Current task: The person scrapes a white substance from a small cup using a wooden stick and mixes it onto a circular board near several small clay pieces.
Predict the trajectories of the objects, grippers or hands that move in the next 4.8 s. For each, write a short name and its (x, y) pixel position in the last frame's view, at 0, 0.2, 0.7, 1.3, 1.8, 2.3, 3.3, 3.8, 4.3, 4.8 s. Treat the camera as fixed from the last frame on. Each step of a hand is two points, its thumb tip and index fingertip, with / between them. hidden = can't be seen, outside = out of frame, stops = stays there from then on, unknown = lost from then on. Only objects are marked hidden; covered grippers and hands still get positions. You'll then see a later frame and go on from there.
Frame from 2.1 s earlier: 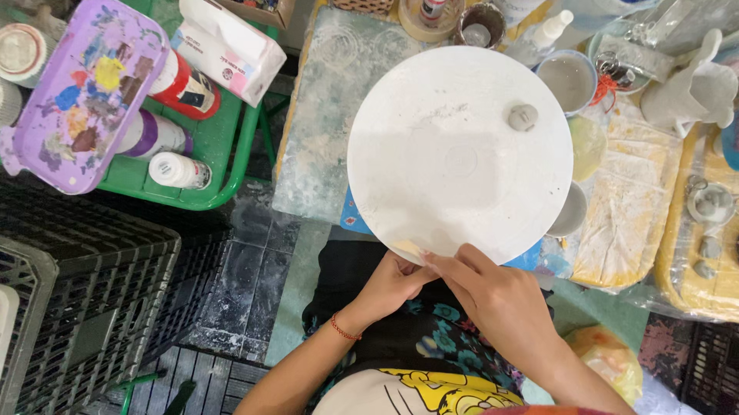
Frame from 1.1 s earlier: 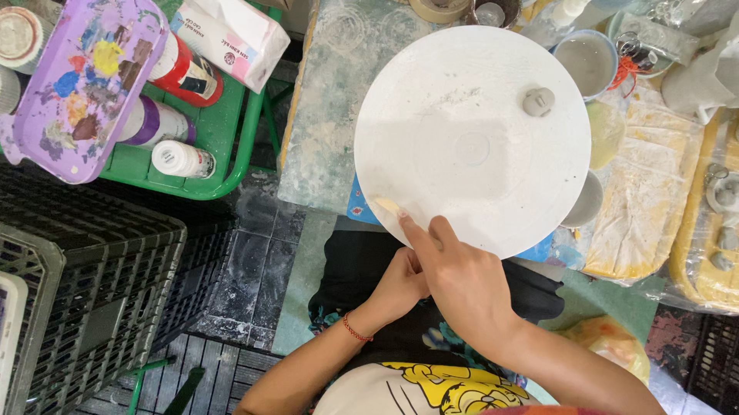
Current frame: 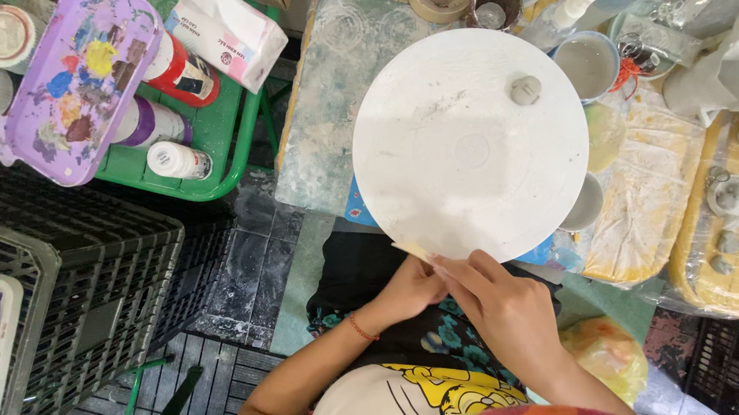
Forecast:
wooden modeling stick: (420, 252) (421, 247) (407, 212) (408, 209) (406, 219) (398, 200) (399, 119) (380, 131) (386, 103) (388, 95)
left hand: (451, 275)/(454, 276) (460, 274)/(455, 281) (461, 273)/(448, 288) (476, 280)/(471, 281) (480, 278)/(478, 269) (483, 278)/(483, 265) (480, 275)/(484, 268) (477, 276)/(473, 281) (481, 271)/(471, 292) (480, 270)/(476, 284)
right hand: (451, 283)/(440, 255) (450, 280)/(437, 248) (436, 242)/(426, 217) (431, 237)/(424, 214) (429, 241)/(423, 219) (422, 220)/(415, 200) (413, 143)/(415, 132) (399, 161)/(396, 139) (405, 136)/(408, 123) (404, 122)/(409, 111)

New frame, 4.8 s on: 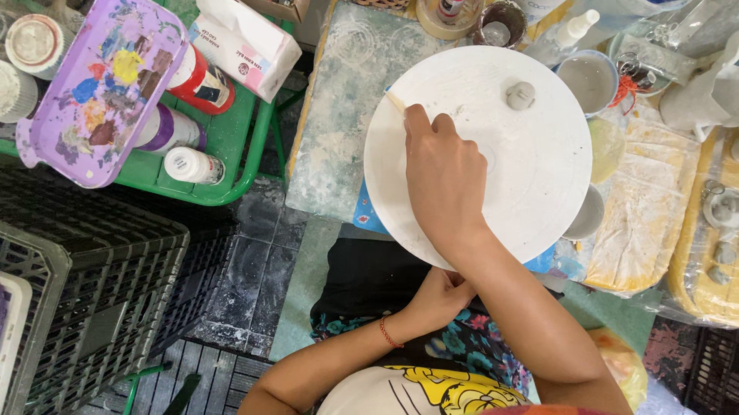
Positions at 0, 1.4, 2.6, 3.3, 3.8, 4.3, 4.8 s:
wooden modeling stick: (400, 106) (424, 120) (445, 108) (456, 106) (490, 166) (582, 214) (563, 206)
left hand: (483, 279)/(478, 293) (491, 280)/(495, 264) (483, 281)/(487, 263) (478, 279)/(481, 260) (460, 278)/(462, 268) (378, 230)/(385, 215) (357, 180)/(355, 160)
right hand: (414, 132)/(419, 122) (440, 139)/(439, 129) (465, 128)/(459, 118) (475, 119)/(470, 112) (509, 186)/(504, 173) (550, 220)/(570, 200) (529, 221)/(560, 202)

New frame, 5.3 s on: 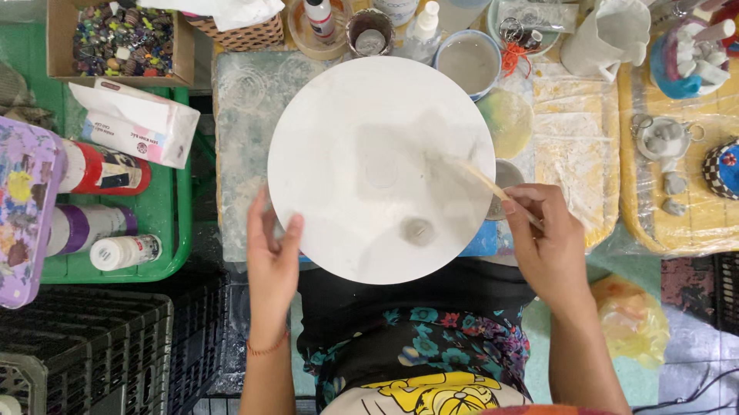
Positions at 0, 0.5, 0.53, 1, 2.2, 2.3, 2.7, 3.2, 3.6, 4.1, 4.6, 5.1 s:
wooden modeling stick: (494, 189) (501, 187) (501, 189) (437, 169) (488, 173) (492, 175) (488, 177) (422, 183) (441, 186) (465, 188) (490, 185) (508, 176)
left hand: (298, 217)/(267, 184) (295, 210)/(264, 182) (297, 207)/(266, 179) (302, 220)/(270, 195) (321, 247)/(280, 230) stops
right hand: (508, 203)/(519, 192) (517, 199)/(516, 186) (513, 200)/(510, 187) (474, 184)/(447, 164) (547, 168)/(503, 166) (549, 172)/(509, 167) (515, 179)/(499, 170) (452, 176)/(427, 180) (484, 174)/(446, 180) (514, 175)/(466, 181) (541, 172)/(497, 178) (537, 179)/(523, 170)

